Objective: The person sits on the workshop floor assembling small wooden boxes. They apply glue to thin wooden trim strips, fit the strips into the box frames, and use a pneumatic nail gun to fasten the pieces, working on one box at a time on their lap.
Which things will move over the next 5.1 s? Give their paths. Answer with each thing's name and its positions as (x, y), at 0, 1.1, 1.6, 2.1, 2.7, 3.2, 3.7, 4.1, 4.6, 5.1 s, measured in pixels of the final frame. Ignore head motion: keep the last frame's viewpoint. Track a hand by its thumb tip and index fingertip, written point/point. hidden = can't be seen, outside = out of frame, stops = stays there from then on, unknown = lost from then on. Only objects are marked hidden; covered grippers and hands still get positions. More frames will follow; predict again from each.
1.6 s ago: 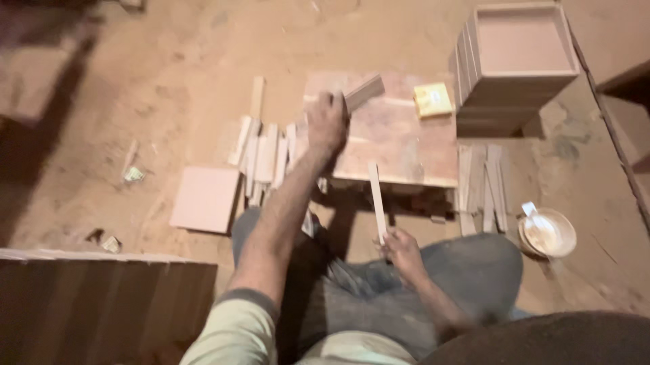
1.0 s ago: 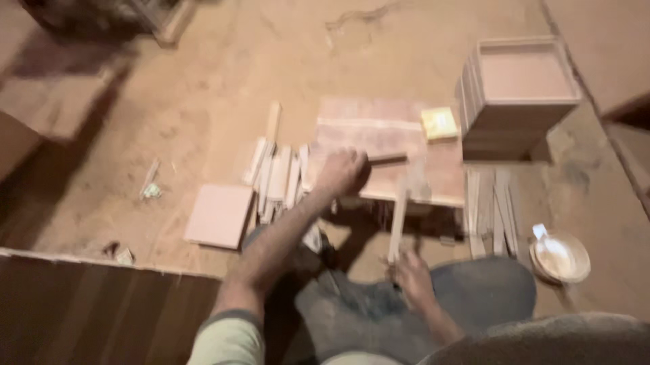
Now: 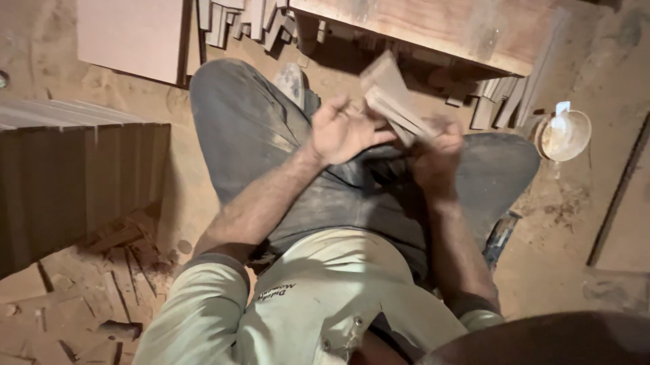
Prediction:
wide grooved wooden strip: (396, 96) (364, 112) (464, 136) (413, 96) (363, 109) (371, 110) (371, 110) (357, 107) (369, 141) (399, 135)
narrow grooved wooden strip: (391, 114) (374, 113) (460, 141) (411, 106) (372, 103) (365, 114) (364, 112) (351, 110) (360, 144) (400, 144)
small glue spreader: (561, 115) (561, 115) (561, 115) (561, 115) (561, 115) (561, 115) (561, 115) (561, 115) (561, 125) (467, 154)
left hand: (356, 97)/(390, 98) (354, 99)/(385, 97) (333, 71)/(378, 71) (351, 83)/(378, 73) (344, 94)/(380, 86) (350, 94)/(381, 88) (348, 91)/(382, 89) (373, 113)/(380, 104) (379, 130)/(388, 125) (385, 153)/(408, 131)
right hand: (417, 135)/(429, 115) (363, 154)/(375, 131) (424, 141)/(423, 126) (407, 130)/(408, 118) (363, 160)/(372, 137) (364, 164)/(370, 143) (368, 169)/(368, 143) (362, 171)/(363, 148) (559, 138)/(575, 132) (491, 185)/(486, 157)

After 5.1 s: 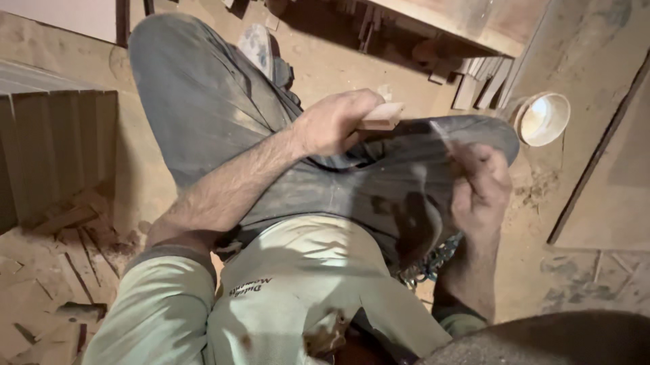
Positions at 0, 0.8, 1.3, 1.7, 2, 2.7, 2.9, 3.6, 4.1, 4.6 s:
wide grooved wooden strip: (374, 114) (387, 129) (376, 108) (376, 103) (377, 102) (383, 150) (384, 145) (329, 52) outside outside
narrow grooved wooden strip: (374, 124) (383, 139) (373, 118) (372, 113) (372, 113) (378, 157) (380, 153) (315, 59) (315, 13) (314, 5)
small glue spreader: (443, 137) (420, 93) (405, 105) (398, 124) (397, 128) (402, 113) (438, 85) (433, 102) (382, 50) (348, 71)
left hand: (358, 133)/(383, 110) (369, 137)/(384, 116) (350, 121)/(371, 96) (357, 118)/(366, 98) (353, 119)/(365, 99) (364, 160)/(386, 139) (363, 155)/(387, 139) (322, 12)/(335, 9) outside outside
right hand: (464, 171)/(462, 142) (449, 134)/(436, 104) (431, 141)/(426, 116) (434, 166)/(420, 133) (431, 166)/(418, 138) (406, 153)/(418, 102) (432, 125)/(443, 93) (421, 142)/(425, 119) (350, 88)/(385, 56) (344, 109)/(351, 87)

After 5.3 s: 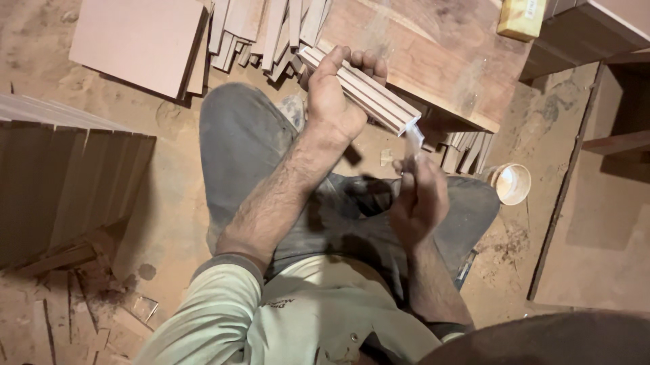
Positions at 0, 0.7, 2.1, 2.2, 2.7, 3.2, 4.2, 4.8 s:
wide grooved wooden strip: (364, 87) (363, 89) (404, 120) (405, 110) (403, 89) (423, 89) stops
narrow grooved wooden strip: (356, 96) (356, 98) (412, 111) (410, 93) (411, 87) (446, 50) (455, 32) (455, 32)
small glue spreader: (413, 139) (385, 159) (510, 171) stops
square wooden panel: (137, 41) (137, 41) (137, 41) (137, 41) (137, 41) (137, 41) (142, 27) (95, 6)
left hand: (342, 49)/(350, 58) (344, 50)/(351, 59) (405, 113)/(407, 93) (412, 94)/(432, 98) (419, 81)/(439, 91) (250, 20)/(254, 14) (161, 73)/(164, 78) (132, 80)/(132, 86)
right hand: (410, 173)/(416, 158) (392, 178)/(398, 167) (426, 131)/(428, 115) (437, 115)/(437, 100) (431, 122)/(440, 101) (467, 65)/(465, 55) (380, 156)/(386, 139) (365, 170)/(371, 158)

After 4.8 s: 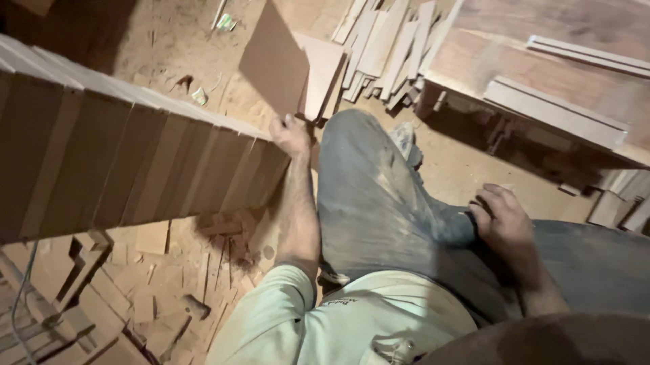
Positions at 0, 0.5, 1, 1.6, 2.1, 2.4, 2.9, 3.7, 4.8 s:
square wooden panel: (274, 63) (550, 64) (601, 95) (596, 96) (596, 110) (575, 111) (586, 80) (580, 98) (629, 98)
left hand: (286, 111)/(285, 115) (439, 78)/(450, 70) (488, 78)/(482, 84) (494, 88)/(489, 85) (487, 92)/(487, 90) (484, 89)/(480, 90) (477, 81)/(479, 80) (484, 82)/(485, 81) (493, 109)/(516, 66)
right hand: (471, 205)/(479, 193) outside outside outside outside outside (599, 178)/(608, 173) outside outside

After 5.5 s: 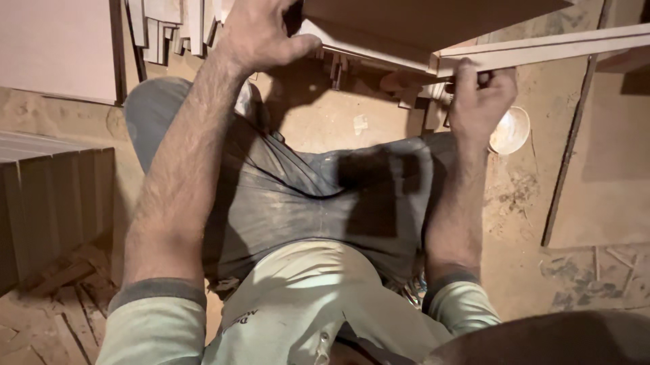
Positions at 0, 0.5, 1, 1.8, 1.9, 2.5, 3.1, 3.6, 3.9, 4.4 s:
narrow grooved wooden strip: hidden hidden hidden outside outside outside (394, 155) (388, 127) (377, 168) (381, 57)
square wooden panel: (421, 18) (422, 14) (417, 8) (446, 13) (447, 17) (455, 30) stops
long grooved wooden strip: (543, 51) (535, 47) (532, 35) (490, 42) (473, 39) (531, 52) stops
left hand: (312, 45)/(315, 0) (316, 44)/outside (320, 46)/outside (305, 40)/outside (297, 36)/outside (246, 43)/(242, 20) (379, 123)/(387, 118) (339, 131)/(387, 98) (342, 120)/(370, 101) (368, 60)/(395, 24)
right hand: (469, 61)/(466, 70) (456, 61)/(461, 61) (446, 68)/(449, 65) outside outside outside (449, 112)/(483, 76) (418, 141)/(410, 115) (421, 156)/(411, 137) (499, 38)/outside

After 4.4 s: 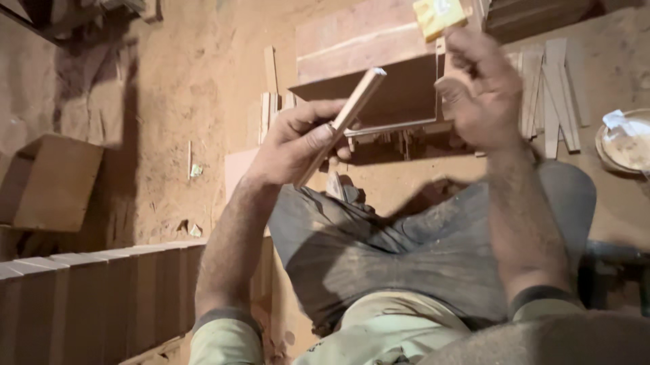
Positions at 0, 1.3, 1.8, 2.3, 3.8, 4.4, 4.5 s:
narrow grooved wooden strip: (340, 127) (363, 69) (370, 64) stops
square wooden panel: (386, 91) (394, 92) (400, 92) (429, 62) (415, 84) stops
long grooved wooden strip: (440, 77) (439, 76) (451, 75) (498, 50) (466, 75) stops
long grooved wooden strip: hidden hidden hidden hidden (264, 122) (286, 113) (306, 107)
left hand: (329, 131)/(348, 107) (356, 86)/(391, 55) (390, 83)/(402, 47) (276, 100)/(276, 102) (237, 120)/(254, 107) (307, 131)/(300, 110) (322, 127)/(315, 105)
right hand: (434, 80)/(446, 42) (431, 75)/(441, 50) (451, 84)/(459, 61) (487, 84)/(494, 60) (461, 109)/(462, 79) (456, 114)/(454, 90) (456, 114)/(452, 93)

